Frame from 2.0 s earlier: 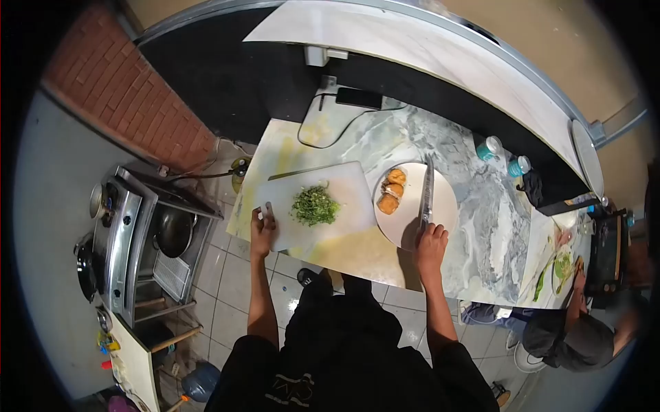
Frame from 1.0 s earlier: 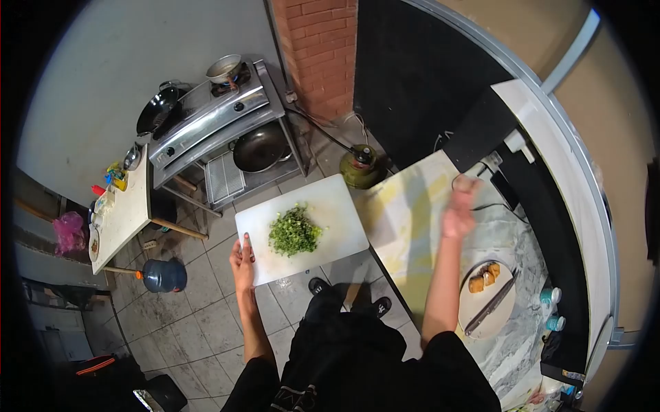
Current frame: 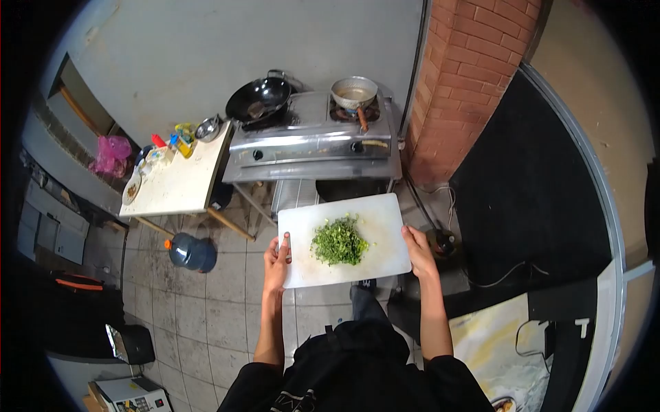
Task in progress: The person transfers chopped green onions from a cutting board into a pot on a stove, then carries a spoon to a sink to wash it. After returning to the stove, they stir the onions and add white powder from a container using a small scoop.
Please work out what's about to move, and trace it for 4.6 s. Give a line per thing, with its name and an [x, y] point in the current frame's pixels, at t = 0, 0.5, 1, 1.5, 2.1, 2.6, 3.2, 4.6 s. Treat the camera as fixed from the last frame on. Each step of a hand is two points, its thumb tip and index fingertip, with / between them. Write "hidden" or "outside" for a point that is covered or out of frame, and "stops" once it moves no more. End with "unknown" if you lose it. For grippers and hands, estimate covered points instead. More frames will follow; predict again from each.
white cutting board: [343, 241] [363, 164] [353, 130] [351, 119] [344, 114] [345, 116] [350, 113] [348, 109]
chopped green onions: [339, 241] [360, 158] [351, 121] [349, 110] [341, 107] [341, 110] [344, 87] [343, 86]
left hand: [286, 240]/[290, 238] [313, 160]/[314, 162] [313, 117]/[315, 118] [314, 109]/[315, 112] [303, 107]/[310, 114] [306, 108]/[310, 116] [314, 104]/[312, 108] [315, 100]/[312, 104]
right hand: [404, 227]/[396, 232] [415, 161]/[408, 161] [400, 131]/[395, 134] [393, 114]/[386, 119] [381, 108]/[382, 112] [347, 106]/[337, 86] [349, 108]/[337, 98] [352, 96]/[344, 92]

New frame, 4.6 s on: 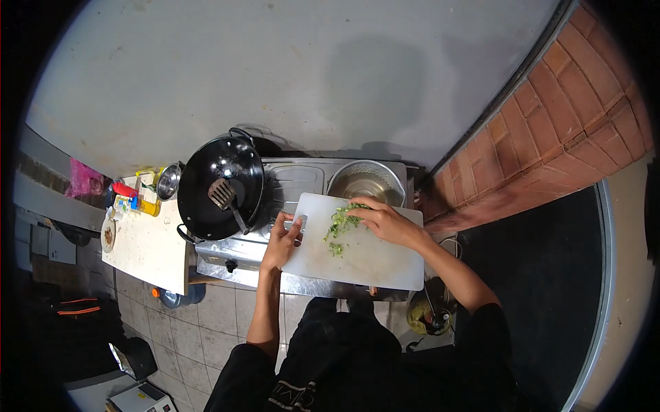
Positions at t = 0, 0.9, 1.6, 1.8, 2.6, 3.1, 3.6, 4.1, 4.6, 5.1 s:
white cutting board: [353, 242] [350, 242] [352, 244] [350, 243] [347, 242] [349, 243] [339, 250] [339, 249] [355, 252] [351, 247]
chopped green onions: [349, 218] [361, 188] [368, 189] stops
left hand: [300, 220]/[296, 221] [298, 218]/[292, 221] [297, 221]/[292, 223] [296, 220]/[292, 224] [293, 220]/[287, 224] [294, 219]/[289, 224] [285, 223]/[283, 225] [279, 223]/[279, 226] [194, 275]/[184, 242] [291, 293]/[278, 258]
right hand: [363, 224]/[350, 215] [368, 190]/[368, 172] [382, 198]/[382, 191] [387, 233]/[385, 223] [390, 236]/[399, 215] [373, 219]/[391, 207] [360, 222]/[377, 219] [407, 243]/[403, 250] [421, 255]/[414, 250] [413, 252]/[403, 248]

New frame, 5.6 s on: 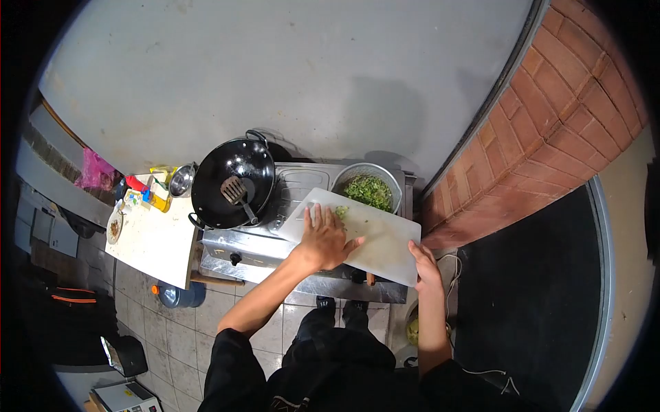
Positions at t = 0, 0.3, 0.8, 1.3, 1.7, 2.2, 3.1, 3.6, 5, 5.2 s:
white cutting board: [354, 236] [358, 229] [359, 229] [359, 233] [361, 244] [352, 244] outside outside outside outside
left hand: [359, 239]/[335, 212] [360, 201]/[360, 178] [368, 195]/[366, 192] [369, 208]/[371, 203] [356, 163]/[359, 148] [380, 234]/[371, 226] [343, 410]/[345, 405] outside outside outside
right hand: [409, 242]/[402, 239] [414, 235]/[404, 233] [413, 232]/[405, 229] [415, 234]/[407, 231] [422, 242]/[413, 239] [414, 257]/[404, 254] outside outside outside outside

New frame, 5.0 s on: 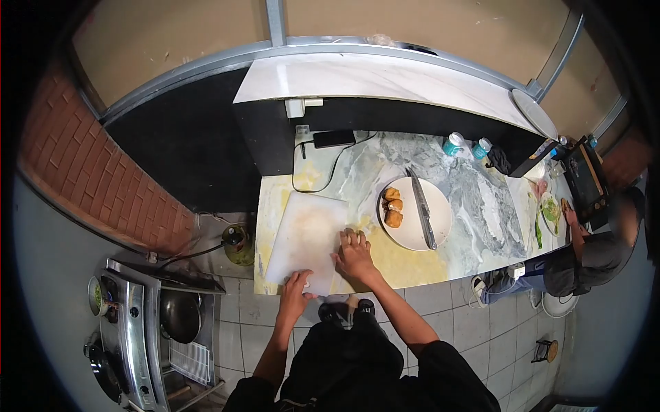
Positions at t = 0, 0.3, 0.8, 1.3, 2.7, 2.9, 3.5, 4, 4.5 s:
left hand: [316, 297]/[312, 274] [325, 288]/[326, 271] [344, 265]/[347, 248] [316, 265]/[314, 248] [285, 383]/[257, 374] outside/[266, 407] outside outside unknown
right hand: [335, 257]/[344, 232] [355, 256]/[352, 243] [370, 261]/[364, 254] [341, 262]/[339, 257] [296, 341]/[275, 339] [269, 359]/[259, 368] outside outside outside

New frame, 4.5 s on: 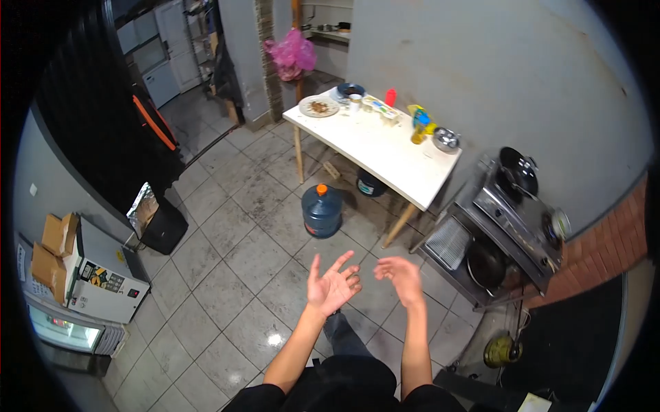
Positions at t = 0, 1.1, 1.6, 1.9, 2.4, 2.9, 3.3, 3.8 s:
left hand: [329, 257]/[351, 253] [260, 95]/[263, 96] [272, 68]/[274, 70] [296, 56]/[299, 57] [334, 49]/[335, 51] [350, 35]/[351, 37] [348, 34]/[349, 36] [331, 34]/[330, 33]
right hand: [394, 279]/[387, 269] [274, 109]/[275, 107] [284, 74]/[285, 72] [303, 66]/[303, 65] [342, 56]/[342, 55] [359, 44]/[358, 44] [363, 43]/[362, 43] [343, 37]/[343, 38]

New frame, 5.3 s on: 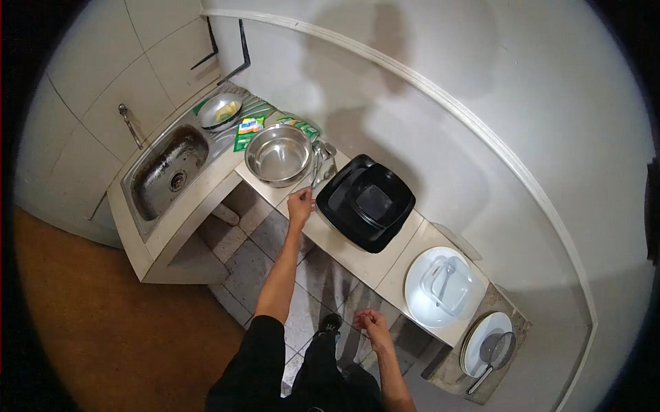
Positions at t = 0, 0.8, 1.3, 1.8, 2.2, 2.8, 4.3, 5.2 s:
metal spoon: [316, 168] [314, 165] [318, 161] [401, 230] outside hidden outside outside
left hand: [308, 189]/[310, 188] [301, 187]/[299, 183] [308, 174]/[307, 176] [397, 298]/[400, 292] outside outside outside outside
right hand: [361, 314]/[357, 316] [361, 317]/[357, 318] [362, 325]/[358, 325] [417, 346]/[408, 341] outside outside outside outside

